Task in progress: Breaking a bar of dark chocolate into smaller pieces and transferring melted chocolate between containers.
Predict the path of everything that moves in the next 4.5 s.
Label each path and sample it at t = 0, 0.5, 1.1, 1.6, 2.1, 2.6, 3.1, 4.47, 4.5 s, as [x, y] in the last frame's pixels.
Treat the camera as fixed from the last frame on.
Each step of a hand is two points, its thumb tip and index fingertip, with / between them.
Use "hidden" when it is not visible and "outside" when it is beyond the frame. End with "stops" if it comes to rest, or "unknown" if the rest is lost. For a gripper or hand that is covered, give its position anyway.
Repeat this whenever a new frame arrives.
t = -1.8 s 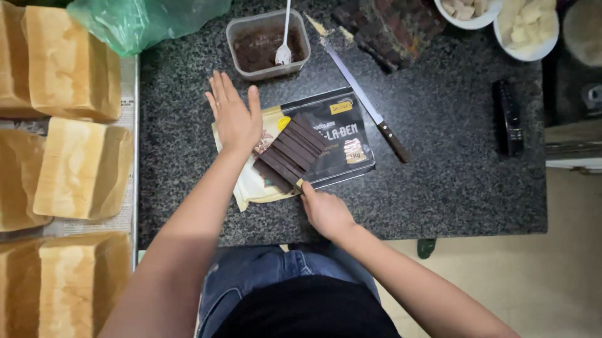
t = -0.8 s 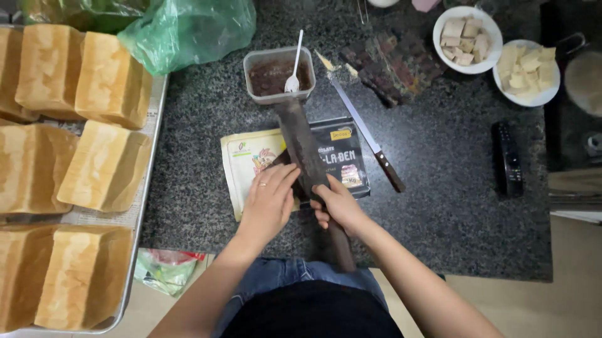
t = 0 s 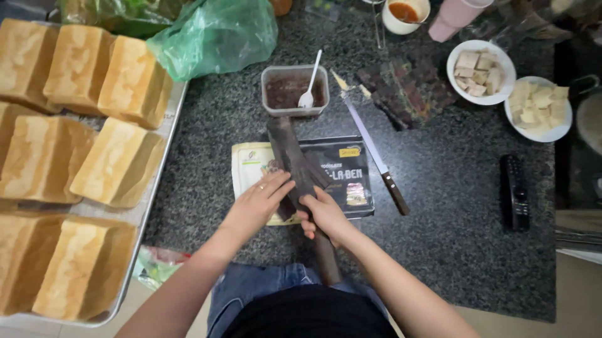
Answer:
cleaver with wooden handle: [306, 197] [289, 189] [349, 191] stops
green bowl: hidden hidden hidden outside outside [382, 25] [423, 170] [459, 177] [459, 177]
left hand: [277, 197]/[293, 179] [232, 198]/[243, 176] [249, 156]/[241, 144] [273, 149]/[241, 129] [273, 158]/[239, 139] [263, 154]/[244, 144] [267, 147]/[246, 130] [259, 125]/[258, 126] [258, 120]/[255, 119]
right hand: [301, 198]/[299, 195] [282, 191]/[279, 190] [348, 207]/[359, 191] [361, 104]/[364, 94] outside [401, 60]/[401, 68] [430, 195]/[428, 201] [380, 218]/[378, 206] [386, 219]/[383, 207]

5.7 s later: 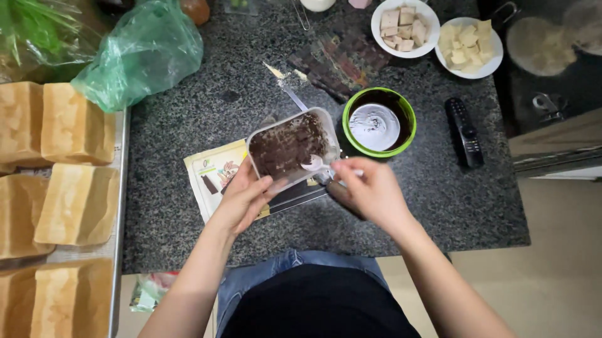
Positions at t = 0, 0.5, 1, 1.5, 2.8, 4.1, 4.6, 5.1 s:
clear plastic container: [293, 148] [311, 152] [314, 144] [321, 138] [366, 117] [379, 110] [389, 114] [356, 105]
white plastic spoon: [325, 167] [309, 167] [305, 161] [287, 151] [322, 149] [340, 139] [337, 159] [364, 154]
left hand: [273, 182]/[262, 148] [285, 182]/[280, 152] [293, 181]/[283, 144] [299, 175]/[288, 141] [347, 147]/[332, 101] [378, 154]/[347, 105] [383, 160]/[357, 106] [357, 144]/[315, 108]
right hand: [341, 171]/[335, 168] [342, 180]/[338, 176] [336, 174]/[329, 173] [315, 165]/[310, 161] [371, 155]/[365, 153] [380, 143]/[376, 147] [369, 144]/[365, 147] [397, 165]/[395, 171]

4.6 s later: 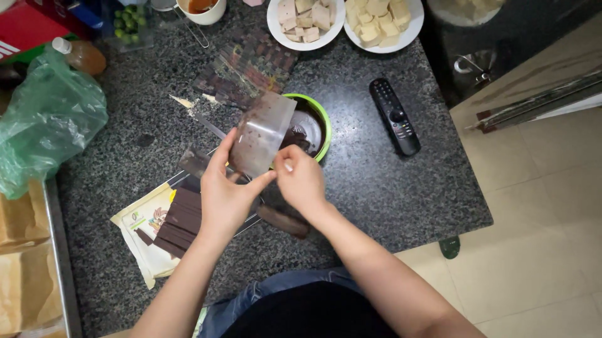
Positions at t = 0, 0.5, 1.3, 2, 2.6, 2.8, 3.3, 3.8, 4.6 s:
clear plastic container: [262, 134] [231, 131] [179, 170] [182, 149] [149, 161] stops
white plastic spoon: [287, 165] [311, 155] [229, 164] [279, 151] [310, 156] [285, 168] [273, 174] [276, 171] [278, 172]
left hand: [278, 179]/[235, 130] [248, 169]/[199, 141] [148, 187]/[157, 182] [164, 162]/[173, 167] [277, 195]/[284, 190] [295, 184]/[300, 184] [273, 187]/[280, 187] [279, 186]/[286, 188] [278, 189]/[285, 191]
right hand: [278, 159]/[278, 161] [318, 171]/[321, 176] [242, 177]/[243, 170] [288, 171]/[291, 161] [317, 183]/[317, 182] [294, 192]/[295, 191] [289, 181]/[275, 167] [291, 178]/[275, 162] [303, 170]/[292, 147]

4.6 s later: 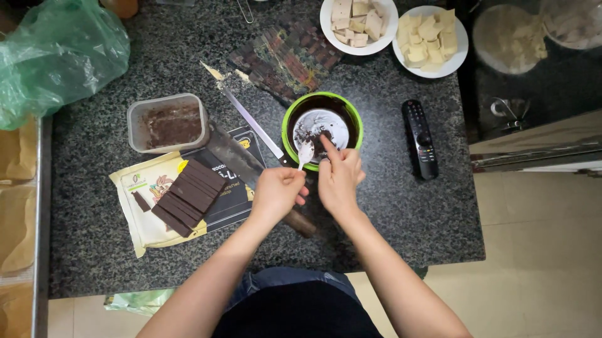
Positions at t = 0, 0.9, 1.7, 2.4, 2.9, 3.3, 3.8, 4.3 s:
white plastic spoon: [303, 160] [300, 161] [300, 163] [274, 164] [229, 166] [200, 176] [176, 185] [199, 176]
left hand: [301, 177]/[304, 180] [298, 180]/[298, 183] [298, 180]/[295, 182] [271, 176]/[281, 175] [227, 175]/[240, 172] [201, 188]/[211, 182] [175, 191]/[186, 186] [195, 183]/[209, 175]
right hand: [326, 163]/[320, 138] [351, 142]/[343, 132] [349, 148]/[355, 126] [326, 176]/[308, 152] [305, 73]/[303, 67] [304, 76]/[308, 71] [306, 69]/[316, 64] [202, 214]/[206, 211]

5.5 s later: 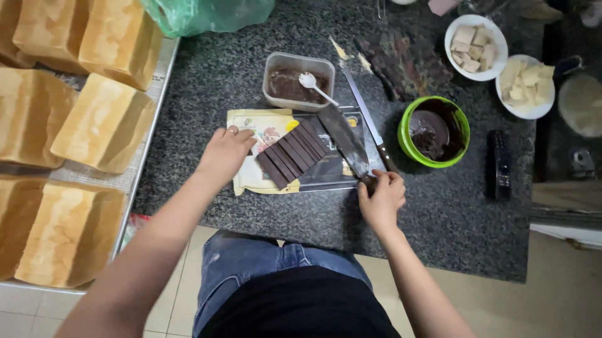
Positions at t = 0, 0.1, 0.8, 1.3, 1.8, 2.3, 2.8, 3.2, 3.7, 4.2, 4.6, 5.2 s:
cleaver with wooden handle: [356, 160] [356, 160] [366, 164] [364, 165] [363, 174] [365, 172] [358, 175] [326, 178] [313, 165] stops
dark chocolate bar: [293, 154] [293, 154] [293, 154] [306, 161] [301, 155] [305, 153] [288, 155] stops
small dark chocolate piece: [249, 151] [249, 151] [367, 135] [446, 124] stops
left hand: [249, 148]/[254, 144] [248, 146]/[253, 144] [391, 130]/[393, 124] [276, 180]/[324, 136] [258, 174]/[325, 145] [278, 183]/[324, 128] [307, 179]/[262, 126] [286, 175]/[238, 128] [241, 103]/[229, 77] [251, 86]/[240, 81] [254, 84]/[241, 80] [252, 80]/[238, 76]
right hand: [360, 186]/[373, 174] [362, 187]/[374, 174] [369, 189]/[378, 179] [361, 190]/[371, 173] [361, 201]/[370, 188] [361, 198]/[371, 185] [364, 207]/[371, 183] [343, 199]/[339, 184] [326, 184]/[325, 178] [327, 182]/[325, 175] [326, 182]/[324, 176] [331, 185]/[325, 179]

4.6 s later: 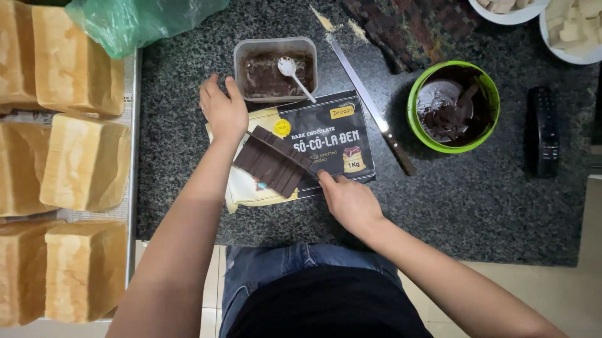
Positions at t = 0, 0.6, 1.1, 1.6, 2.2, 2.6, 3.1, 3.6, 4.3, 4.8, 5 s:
left hand: [230, 80]/[217, 76] [226, 76]/[212, 73] [229, 79]/[214, 71] [230, 80]/[215, 69] [228, 79]/[212, 66] [228, 81]/[211, 69] [212, 81]/[199, 70] [219, 84]/[206, 75] [227, 88]/[216, 78] stops

